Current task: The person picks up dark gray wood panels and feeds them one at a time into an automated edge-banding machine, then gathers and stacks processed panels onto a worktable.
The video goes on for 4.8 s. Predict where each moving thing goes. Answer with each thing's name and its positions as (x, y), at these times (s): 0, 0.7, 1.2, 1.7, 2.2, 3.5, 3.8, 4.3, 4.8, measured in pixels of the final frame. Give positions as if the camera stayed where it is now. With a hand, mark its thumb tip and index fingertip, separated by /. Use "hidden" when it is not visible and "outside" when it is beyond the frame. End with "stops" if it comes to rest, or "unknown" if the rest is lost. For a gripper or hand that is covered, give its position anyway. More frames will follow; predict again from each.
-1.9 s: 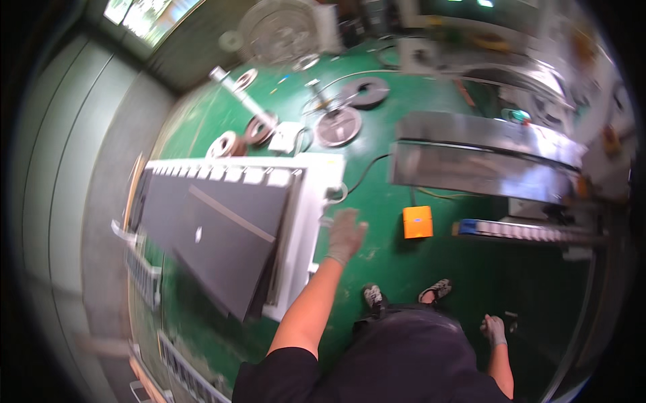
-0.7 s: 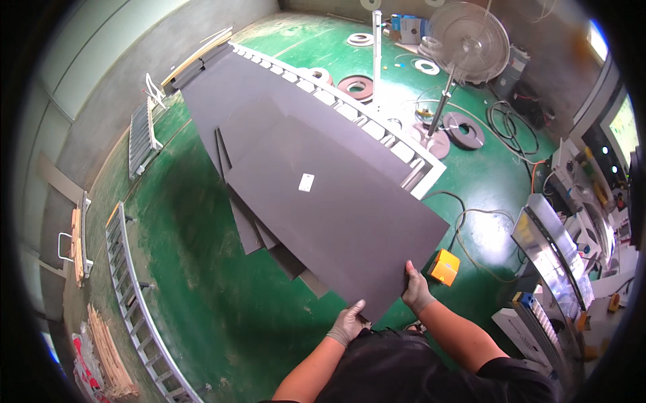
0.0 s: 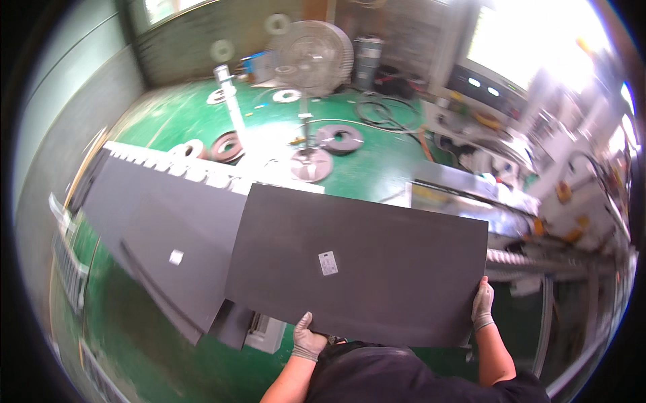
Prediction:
wide dark gray wood panel: (358, 267) (491, 306) (519, 293) (531, 276) (540, 256) (572, 268) (572, 268) hidden hidden
left hand: (308, 313)/(316, 303) (422, 281)/(425, 288) (445, 207)/(443, 199) (447, 219)/(450, 203) (458, 223)/(459, 201) (502, 221)/(499, 205) (479, 248)/(480, 242) (208, 348)/(215, 354) (207, 325)/(212, 332)
right hand: (485, 275)/(470, 281) outside outside outside/(439, 402) (469, 400)/(456, 401) (506, 369)/(499, 369) (443, 324)/(439, 323) (446, 303)/(446, 305) (432, 328)/(433, 328)

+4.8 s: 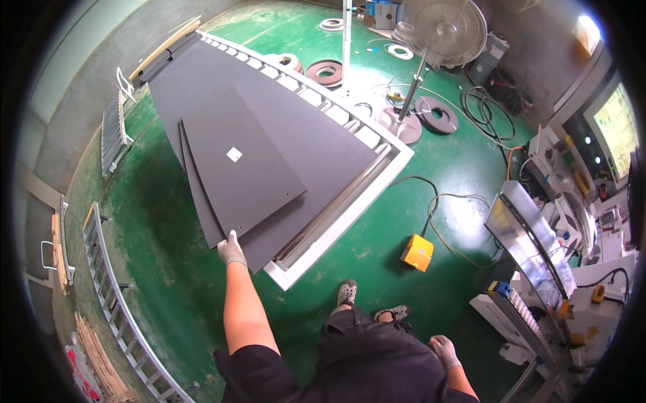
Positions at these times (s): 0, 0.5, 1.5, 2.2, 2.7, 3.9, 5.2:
narrow dark gray wood panel: (240, 164) (244, 166) (328, 234) (461, 303) (473, 332) (510, 352) (532, 371)
left hand: (232, 230)/(233, 239) (271, 234)/(274, 247) (320, 274)/(335, 272) (428, 285)/(428, 290) (477, 280)/(468, 275) (518, 266)/(519, 248) (473, 260)/(481, 239)
right hand: (431, 341)/(431, 341) (422, 308)/(422, 310) (423, 278)/(414, 278) outside/(421, 401) outside/(390, 400) outside (474, 369)/(469, 365)

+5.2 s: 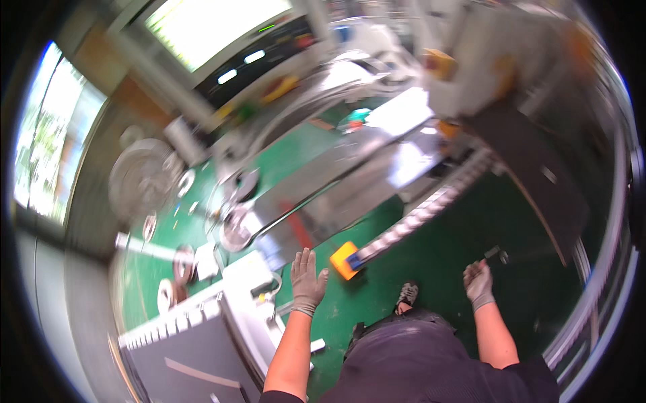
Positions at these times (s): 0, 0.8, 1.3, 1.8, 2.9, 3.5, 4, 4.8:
narrow dark gray wood panel: (202, 390) (225, 389) (216, 384) (246, 369) (385, 292) (428, 272) (460, 241) (523, 193)
left hand: (326, 272)/(311, 253) outside outside (315, 361)/(329, 354) (333, 297)/(339, 293) (343, 245)/(342, 257) (378, 213)/(384, 226) (448, 192)/(448, 194)
right hand: (484, 261)/(475, 266) (437, 281)/(440, 282) (380, 325)/(386, 322) (300, 336)/(303, 340) (478, 352)/(467, 342) (458, 363)/(449, 358) (493, 341)/(485, 337) (554, 285)/(554, 284)

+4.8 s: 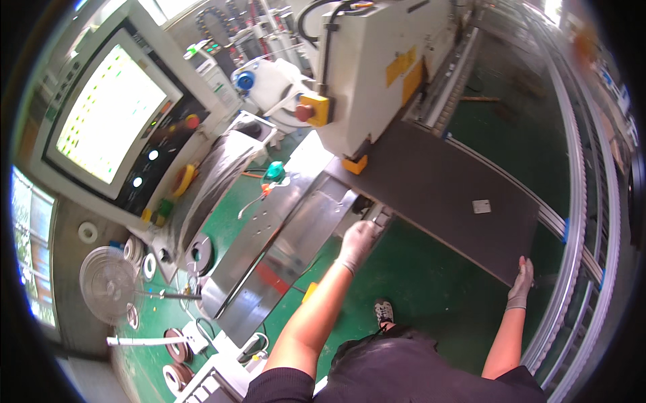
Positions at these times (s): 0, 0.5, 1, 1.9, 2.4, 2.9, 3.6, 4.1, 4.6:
left hand: (367, 227)/(369, 227) (315, 327)/(306, 321) outside outside outside outside outside outside outside
right hand: (523, 258)/(524, 255) (341, 271)/(334, 261) (300, 302)/(305, 296) outside outside outside outside outside unknown

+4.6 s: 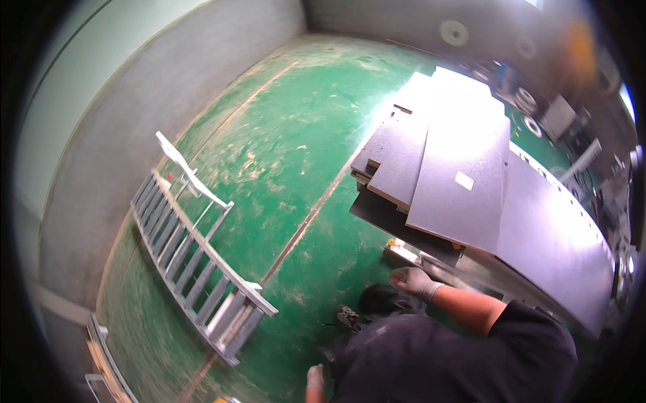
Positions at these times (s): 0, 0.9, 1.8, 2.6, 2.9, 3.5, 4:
stack of dark gray wood panels: (439, 161) (439, 161) (439, 161) (450, 149) (454, 150) (454, 155) (453, 155)
left hand: (320, 366)/(324, 370) (251, 226)/(250, 230) (400, 112)/(398, 120) (402, 122)/(408, 122) (407, 115)/(411, 119) (404, 113)/(409, 121) (414, 99)/(415, 111)
right hand: (395, 280)/(392, 278) (328, 183)/(337, 186) (341, 191)/(342, 197) (345, 187)/(357, 186) (340, 190)/(353, 188) (344, 195)/(352, 196) (335, 203)/(336, 218)

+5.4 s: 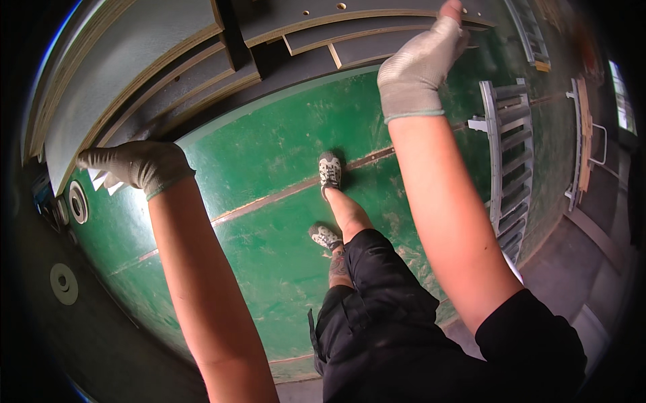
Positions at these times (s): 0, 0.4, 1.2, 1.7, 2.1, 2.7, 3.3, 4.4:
stack of dark gray wood panels: (232, 45) (229, 51) outside outside outside hidden hidden hidden
left hand: (76, 158)/(103, 180) (87, 125)/(100, 144) (102, 75)/(98, 113) (116, 49)/(105, 92) (123, 12)/(108, 50) unknown
right hand: (442, 6)/(457, 30) outside outside outside outside unknown

